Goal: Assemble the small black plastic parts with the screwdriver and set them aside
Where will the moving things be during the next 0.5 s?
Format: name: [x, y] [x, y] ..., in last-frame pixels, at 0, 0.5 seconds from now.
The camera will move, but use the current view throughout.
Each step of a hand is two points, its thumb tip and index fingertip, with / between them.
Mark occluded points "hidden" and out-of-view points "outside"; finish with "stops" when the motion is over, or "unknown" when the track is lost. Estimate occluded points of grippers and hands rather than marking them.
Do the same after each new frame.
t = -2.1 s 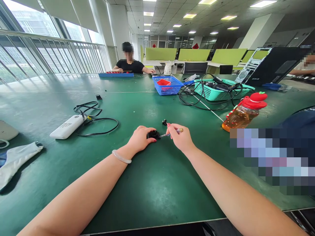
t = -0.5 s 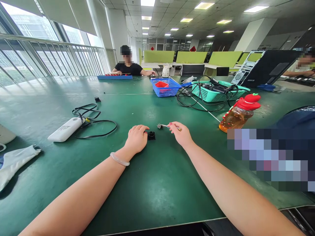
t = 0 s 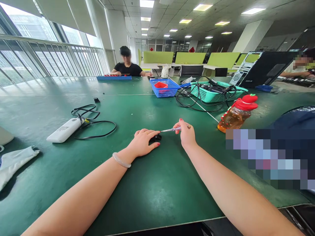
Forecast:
left hand: [159, 143]/[160, 133] [159, 146]/[163, 141]

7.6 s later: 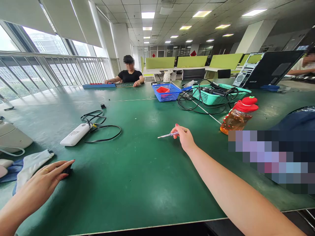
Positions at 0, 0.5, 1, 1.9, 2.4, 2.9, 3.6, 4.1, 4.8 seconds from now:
thin silver and purple screwdriver: [172, 134] [172, 134] [172, 134] [168, 138] [165, 141] [165, 141] [170, 132] [171, 133] [167, 136]
small black plastic housing: [67, 171] [63, 171] [70, 169] [155, 138] stops
left hand: [64, 170]/[74, 162] [60, 172]/[71, 161] [70, 167]/[75, 162] [158, 142]/[157, 136] stops
right hand: [175, 124]/[171, 134] [175, 124]/[171, 135] [174, 123]/[170, 134] [164, 137]/[164, 142] [163, 142]/[160, 144] [164, 142]/[160, 143] [168, 131]/[166, 134] [166, 130]/[166, 135] [164, 134]/[163, 138]

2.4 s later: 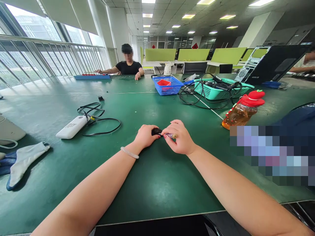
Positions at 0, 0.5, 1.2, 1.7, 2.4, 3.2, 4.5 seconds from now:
thin silver and purple screwdriver: [168, 135] [168, 135] [172, 126] [173, 126] [169, 130] [170, 128] [186, 127]
small black plastic housing: [156, 132] [156, 132] [156, 132] [156, 132] [156, 132] [157, 132] [166, 135]
left hand: [160, 135]/[159, 130] [160, 135]/[159, 129] [159, 136]/[158, 128] [159, 136]/[159, 129] [160, 138]/[160, 129] [161, 136]/[160, 128] [173, 140]/[171, 132]
right hand: [166, 136]/[162, 137] [166, 136]/[163, 137] [170, 125]/[168, 128] [169, 123]/[168, 128] [167, 128]/[165, 132] [166, 127]/[165, 132] [186, 118]/[186, 124]

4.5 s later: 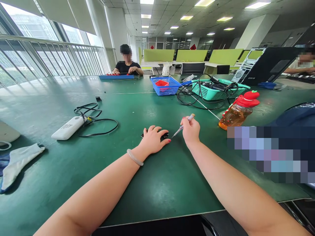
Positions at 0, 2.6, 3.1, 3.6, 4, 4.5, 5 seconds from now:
thin silver and purple screwdriver: [183, 127] [176, 128] [176, 128] [177, 128] [176, 128] [174, 123] [176, 125]
small black plastic housing: hidden [56, 167] [56, 167] [56, 167] [58, 165] [141, 145] [156, 135]
right hand: [183, 118]/[183, 125] [177, 120]/[176, 127] [176, 120]/[175, 127] [176, 120]/[175, 127] [176, 120]/[175, 127] [175, 119]/[171, 123] [174, 122]/[171, 127]

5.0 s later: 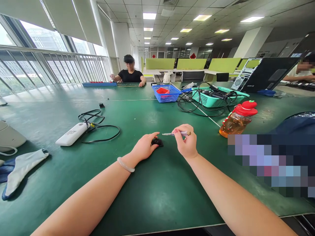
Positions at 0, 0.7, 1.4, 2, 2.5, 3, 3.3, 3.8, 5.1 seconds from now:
thin silver and purple screwdriver: [177, 134] [165, 144] [164, 154] [167, 146] [167, 141] [170, 135] [174, 135] [171, 135] [174, 133]
left hand: [157, 145]/[159, 134] [157, 146]/[159, 138] [155, 146]/[159, 139] [157, 145]/[158, 140] [155, 146]/[157, 139] [155, 146]/[156, 139] [155, 146]/[156, 139] [155, 146]/[156, 138] [155, 146]/[157, 135]
right hand: [175, 130]/[172, 135] [163, 144]/[163, 147] [160, 152]/[159, 155] [163, 145]/[162, 148] [166, 140]/[164, 144] [169, 131]/[167, 136] [175, 127]/[173, 134] [170, 130]/[168, 135] [172, 129]/[170, 133]

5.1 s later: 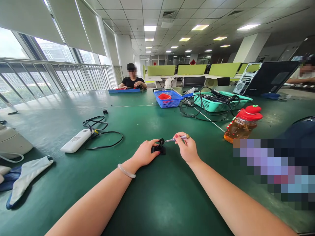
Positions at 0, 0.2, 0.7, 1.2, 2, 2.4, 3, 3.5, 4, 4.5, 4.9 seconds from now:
thin silver and purple screwdriver: [177, 139] [177, 138] [168, 147] [174, 142] [171, 145] [173, 147] [172, 146] [179, 137] [177, 139] [178, 142] [179, 142]
left hand: [159, 152]/[160, 141] [159, 153]/[161, 143] [160, 153]/[162, 146] [159, 154]/[161, 145] [159, 153]/[163, 144] [160, 154]/[163, 144] [161, 152]/[164, 143] [155, 145]/[159, 138] [149, 144]/[152, 144] [164, 156]/[165, 148] [165, 160]/[166, 149]
right hand: [175, 134]/[173, 139] [176, 133]/[174, 139] [163, 146]/[165, 152] [171, 136]/[171, 144] [167, 144]/[167, 149] [170, 144]/[169, 150] [167, 144]/[167, 149] [182, 131]/[178, 138] [177, 133]/[175, 141] [179, 133]/[179, 144] [181, 132]/[180, 143]

